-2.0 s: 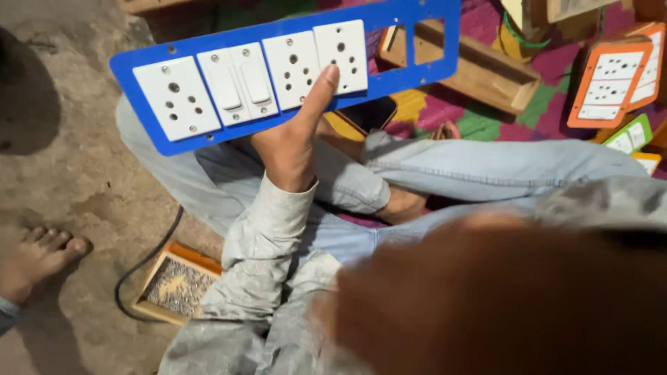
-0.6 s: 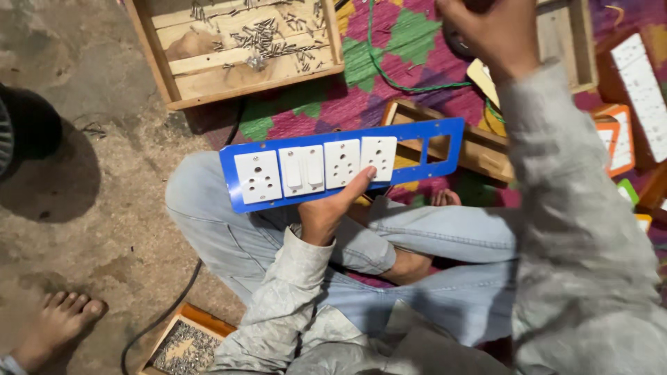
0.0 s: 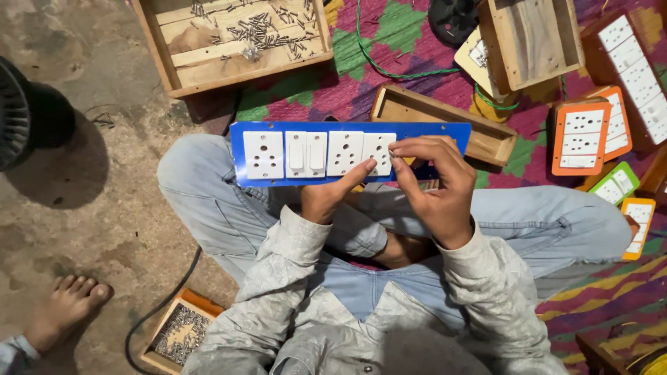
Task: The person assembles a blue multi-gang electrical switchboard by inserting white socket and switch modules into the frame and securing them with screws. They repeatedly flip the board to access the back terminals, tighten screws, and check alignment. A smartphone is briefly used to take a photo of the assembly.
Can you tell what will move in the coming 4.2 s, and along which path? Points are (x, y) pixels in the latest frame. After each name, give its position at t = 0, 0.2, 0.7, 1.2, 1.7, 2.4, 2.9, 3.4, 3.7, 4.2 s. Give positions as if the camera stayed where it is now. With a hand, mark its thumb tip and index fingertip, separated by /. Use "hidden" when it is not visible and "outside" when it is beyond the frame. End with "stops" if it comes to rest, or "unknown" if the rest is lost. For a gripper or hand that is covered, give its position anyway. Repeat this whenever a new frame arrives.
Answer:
blue switchboard panel with white sockets: (349, 153) (353, 156) (356, 164) (362, 172) (366, 157) (420, 143) (343, 43) (175, 44) (191, 31) (254, 47)
left hand: (371, 173)/(365, 159) (370, 172)/(359, 151) (380, 172)/(318, 121) (388, 175)/(336, 125) (378, 182)/(365, 147) (401, 173)/(442, 127) (336, 104)/(306, 43) (155, 65)/(208, 27) (174, 60)/(228, 28) (226, 67)/(287, 45)
right hand: (396, 159)/(402, 152) (398, 161)/(404, 153) (399, 158)/(406, 146) (401, 157)/(409, 144) (473, 118)/(475, 121) (518, 116)/(511, 124) (564, 97)/(523, 86) outside outside outside

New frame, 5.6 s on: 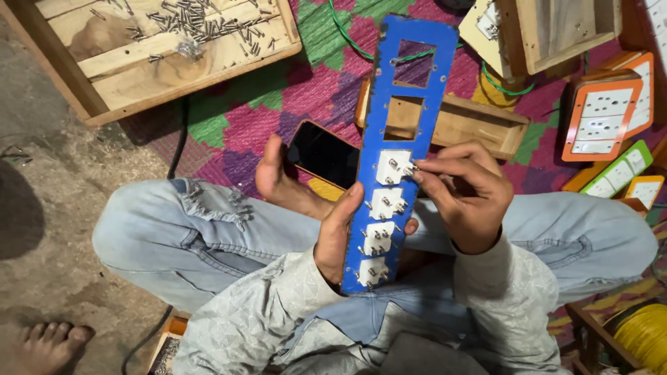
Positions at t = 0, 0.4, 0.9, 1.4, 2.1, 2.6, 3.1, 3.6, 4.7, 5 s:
left hand: (354, 181)/(401, 182) (352, 181)/(405, 184) (349, 177)/(407, 181) (350, 174)/(408, 181) (371, 184)/(402, 166) (382, 192)/(400, 161) (386, 196)/(398, 164) (370, 183)/(398, 175) (364, 180)/(393, 175) (365, 180)/(392, 174)

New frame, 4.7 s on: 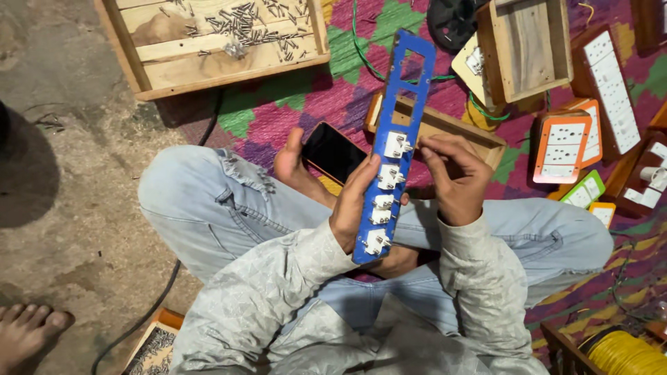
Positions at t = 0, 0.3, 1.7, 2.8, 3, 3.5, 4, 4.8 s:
blue switchboard panel with white sockets: (395, 149) (396, 148) (391, 137) (398, 142) (401, 144) (409, 150) (404, 148) (403, 145)
left hand: (374, 156)/(397, 157) (375, 156)/(397, 155) (355, 148)/(401, 157) (364, 154)/(402, 166) (374, 161)/(400, 153) (385, 166)/(404, 150) (377, 159)/(407, 160) (376, 159)/(401, 159)
right hand: (425, 152)/(425, 142) (423, 153)/(426, 142) (407, 168)/(421, 139) (417, 152)/(421, 140) (418, 153)/(426, 143) stops

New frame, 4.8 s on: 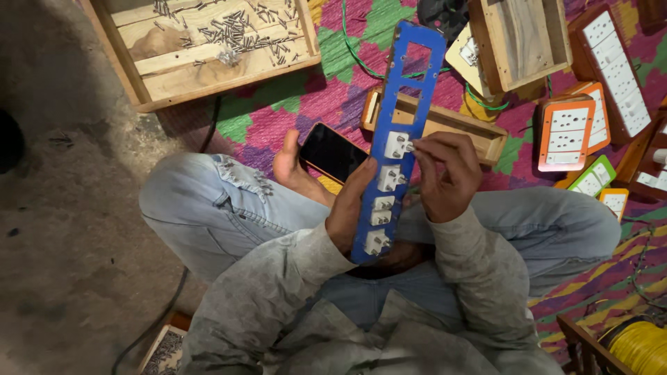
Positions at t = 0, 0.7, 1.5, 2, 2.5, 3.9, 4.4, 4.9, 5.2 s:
blue switchboard panel with white sockets: (397, 145) (395, 146) (395, 146) (394, 145) (396, 150) (351, 138) (348, 129) (377, 135) (380, 138)
left hand: (371, 161)/(397, 159) (370, 159)/(395, 161) (370, 158)/(397, 165) (371, 155)/(399, 165) (374, 155)/(400, 161) (341, 135)/(358, 136) (332, 132)/(360, 136) (351, 143)/(391, 156) (354, 145)/(391, 156)
right hand: (417, 151)/(421, 141) (415, 150)/(418, 141) (416, 150)/(421, 138) (415, 146)/(417, 140) (417, 147)/(424, 135) outside (384, 27)/(387, 19) (406, 135)/(407, 126) (405, 138)/(408, 129)

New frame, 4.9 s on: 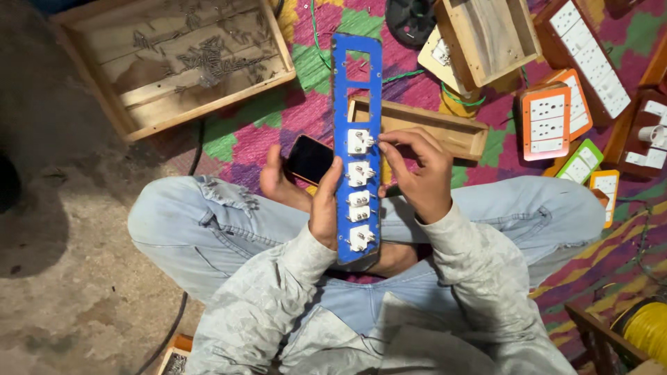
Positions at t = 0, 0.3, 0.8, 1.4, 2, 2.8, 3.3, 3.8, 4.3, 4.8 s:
blue switchboard panel with white sockets: (357, 148) (361, 150) (366, 147) (356, 143) (356, 142) (359, 142) (358, 133) (316, 158) (203, 152) (205, 142)
left hand: (334, 159)/(374, 166) (336, 160)/(374, 167) (336, 158)/(379, 166) (325, 156)/(372, 154) (326, 157)/(373, 153) (336, 157)/(368, 147) (355, 164)/(310, 129) (332, 159)/(315, 133) (216, 140)/(196, 120) (221, 138)/(207, 116)
right hand: (384, 145)/(384, 137) (383, 149)/(385, 140) (379, 150)/(392, 134) (377, 166)/(377, 146) (378, 162)/(379, 134) (383, 154)/(387, 142) (373, 174)/(378, 129) (354, 186)/(364, 161) (251, 41)/(244, 30) (241, 25)/(244, 16)

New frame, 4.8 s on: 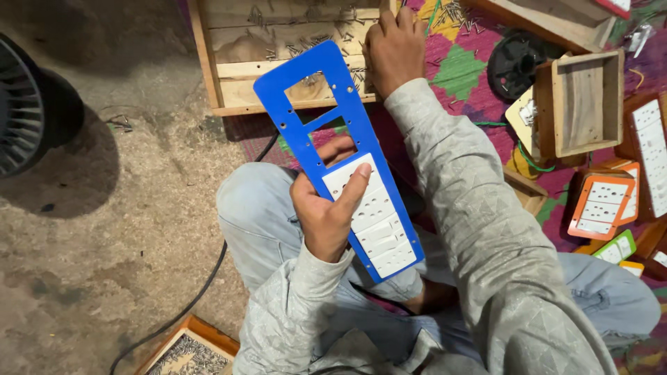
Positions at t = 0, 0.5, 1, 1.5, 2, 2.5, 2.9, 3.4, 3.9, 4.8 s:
blue switchboard panel with white sockets: (344, 167) (357, 176) (395, 181) (441, 212) (438, 213) (439, 210) (444, 231) (459, 247) (340, 44) (273, 34)
small metal screw: hidden hidden (457, 162) (462, 228) hidden hidden hidden hidden hidden hidden
left hand: (366, 170)/(350, 141) (377, 177)/(362, 148) (416, 189)/(405, 161) (458, 221)/(454, 201) (452, 226)/(445, 202) (480, 269)/(480, 224) (435, 269)/(473, 227) (424, 259)/(448, 217) (315, 138)/(388, 89) (291, 141)/(344, 87)
right hand: (368, 46)/(375, 38) (379, 44)/(382, 35) (465, 171)/(462, 161) (472, 236)/(472, 226) (463, 233)/(472, 216) (476, 235)/(468, 229) (478, 238)/(472, 229) (584, 252)/(574, 235) (458, 107)/(460, 101) (418, 2)/outside

